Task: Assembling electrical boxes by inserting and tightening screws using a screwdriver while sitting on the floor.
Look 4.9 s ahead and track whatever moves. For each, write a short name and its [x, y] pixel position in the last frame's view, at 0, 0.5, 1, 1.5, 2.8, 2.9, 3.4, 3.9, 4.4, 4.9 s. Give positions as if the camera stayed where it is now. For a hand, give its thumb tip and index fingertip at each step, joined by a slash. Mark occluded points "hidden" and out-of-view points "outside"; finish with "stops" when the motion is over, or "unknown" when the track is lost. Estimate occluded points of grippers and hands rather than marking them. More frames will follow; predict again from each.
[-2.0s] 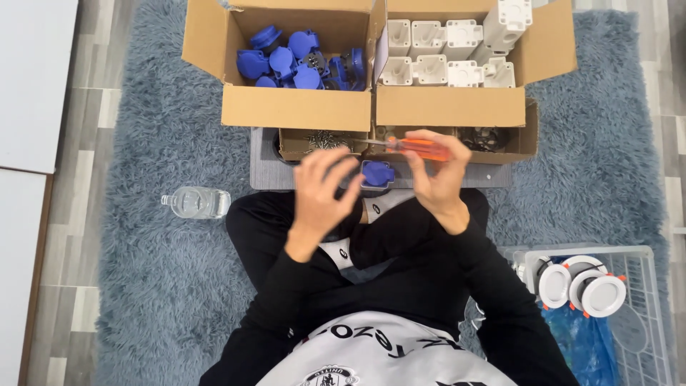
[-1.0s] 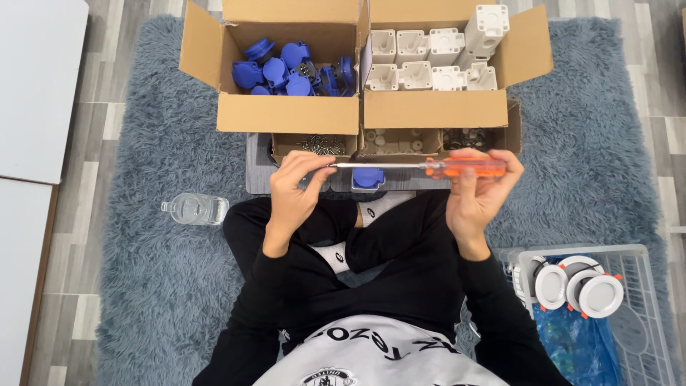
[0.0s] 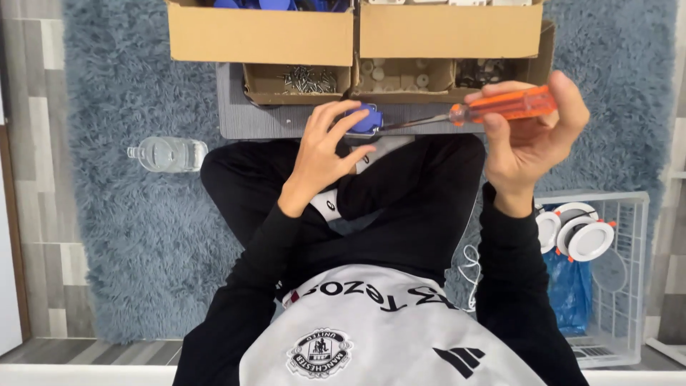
orange-handled screwdriver: [472, 112] [435, 113] [430, 111] [416, 117] [412, 110] [404, 112] [414, 112] [407, 118] [411, 112] [403, 117]
left hand: [374, 148]/[366, 112] [380, 135]/[375, 112] stops
right hand: [486, 112]/[556, 78] [442, 123]/[482, 70] [403, 107]/[451, 60] [421, 124]/[435, 64] [391, 106]/[415, 63] [399, 117]/[402, 67] [384, 104]/[418, 63] [411, 129]/[397, 79] [376, 105]/[410, 59] [396, 117]/[395, 76]

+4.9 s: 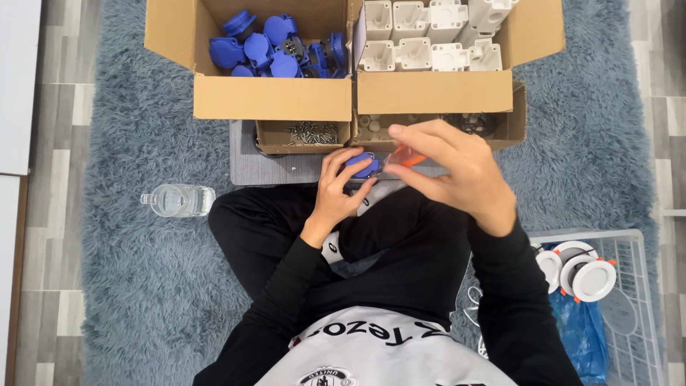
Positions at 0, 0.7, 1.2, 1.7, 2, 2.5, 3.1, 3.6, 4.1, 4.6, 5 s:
orange-handled screwdriver: [399, 160] [398, 166] [403, 161] [393, 165] [397, 159] [390, 165] [359, 144] [355, 132] [425, 183] [420, 203] [422, 205]
small metal screw: hidden hidden hidden hidden hidden hidden hidden hidden [330, 165] [332, 192] [331, 192]
left hand: [376, 177]/[372, 158] [376, 178]/[372, 160] [377, 179]/[372, 161] [378, 182]/[373, 162] [379, 181]/[374, 161] [377, 179]/[373, 160] [378, 175]/[375, 158] [372, 179]/[365, 160] [325, 180]/[319, 155] [330, 193]/[327, 185] [325, 191]/[322, 186]
right hand: [393, 160]/[390, 128] [408, 169]/[387, 127] [378, 153]/[402, 120] [396, 174]/[385, 142] [386, 163]/[395, 129] [385, 176]/[399, 136] [364, 157]/[386, 148] [360, 145]/[377, 138] [451, 192]/[484, 186] [447, 207]/[474, 199] [446, 211]/[472, 205]

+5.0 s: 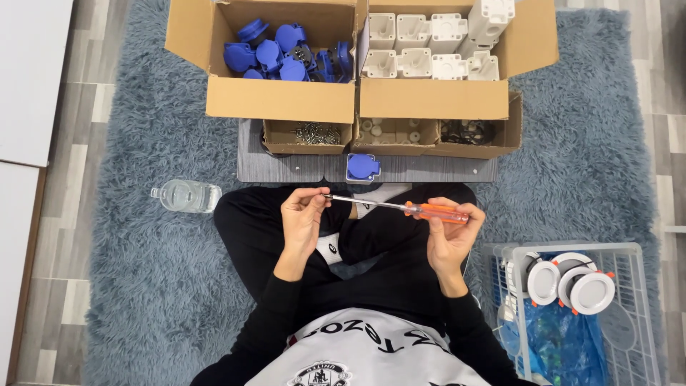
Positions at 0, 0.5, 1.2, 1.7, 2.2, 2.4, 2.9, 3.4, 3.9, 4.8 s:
orange-handled screwdriver: [413, 209] [409, 213] [379, 201] [315, 158] [329, 153] [335, 153] [342, 148] [346, 149] [351, 153] [355, 165]
left hand: [322, 194]/[319, 189] [322, 194]/[321, 191] [378, 212]/[382, 189] [326, 163]/[290, 134] [336, 156]/[308, 125] [344, 158]/[324, 128] [352, 153]/[349, 129] [353, 154]/[356, 127] [359, 159]/[362, 129] [370, 173]/[370, 143]
right hand: [435, 215]/[460, 209] [426, 221]/[452, 218] [368, 213]/[390, 183] [363, 183]/[375, 155] [360, 183]/[371, 159] stops

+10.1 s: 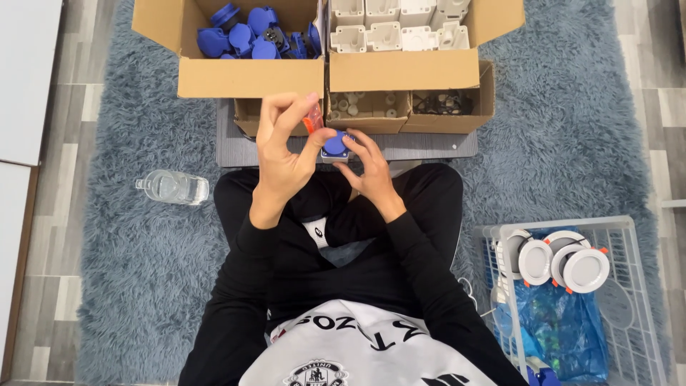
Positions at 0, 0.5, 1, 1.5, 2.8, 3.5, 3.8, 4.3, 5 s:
orange-handled screwdriver: [314, 122] [317, 122] [317, 122] [317, 123] [225, 117] [255, 116] [217, 122] [202, 129] [192, 139]
left hand: [332, 130]/[317, 92] [320, 124]/[323, 93] [328, 131]/[326, 96] [331, 130]/[324, 92] [246, 115]/[163, 105] [266, 115]/[212, 100] [232, 117]/[155, 117] [214, 122]/[130, 128] [212, 133]/[118, 138]
right hand: [335, 162]/[343, 136] [335, 162]/[343, 135] [336, 162]/[344, 136] [335, 163]/[343, 137] [335, 165]/[343, 138] [334, 165]/[343, 139] [335, 165]/[341, 139] [334, 164]/[343, 134] [282, 121]/[270, 108]

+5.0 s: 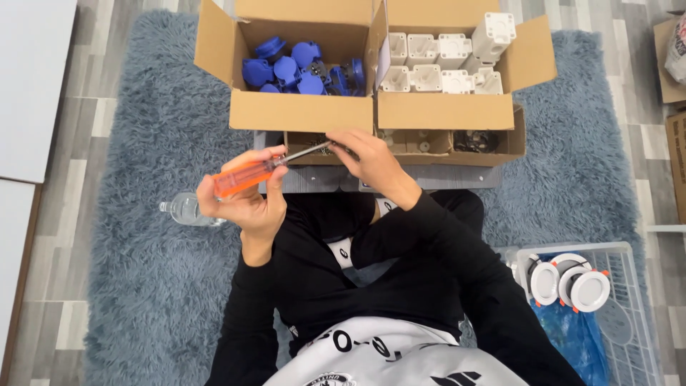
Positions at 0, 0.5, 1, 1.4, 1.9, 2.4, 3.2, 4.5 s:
orange-handled screwdriver: [268, 167] [257, 167] [277, 184] [301, 190] [294, 163] [331, 144] [381, 142] [392, 137]
white socket box with blue lid: hidden hidden [374, 170] [374, 170] [385, 168] [384, 175] stops
small metal screw: [331, 143] [332, 144] [368, 172] [383, 189] [367, 160] [382, 160] hidden hidden
left hand: [281, 160]/[202, 168] [268, 163]/[184, 177] [276, 182]/[197, 186] [303, 188]/[225, 182] [299, 160]/[228, 149] [341, 149]/[298, 122] [400, 153]/[382, 116] [391, 134]/[396, 102]
right hand: [336, 145]/[327, 133] [343, 148]/[338, 141] [369, 174]/[366, 167] [382, 194]/[384, 185] [369, 197]/[373, 174] [378, 191]/[379, 188] [378, 194]/[385, 194] [377, 193]/[382, 193]

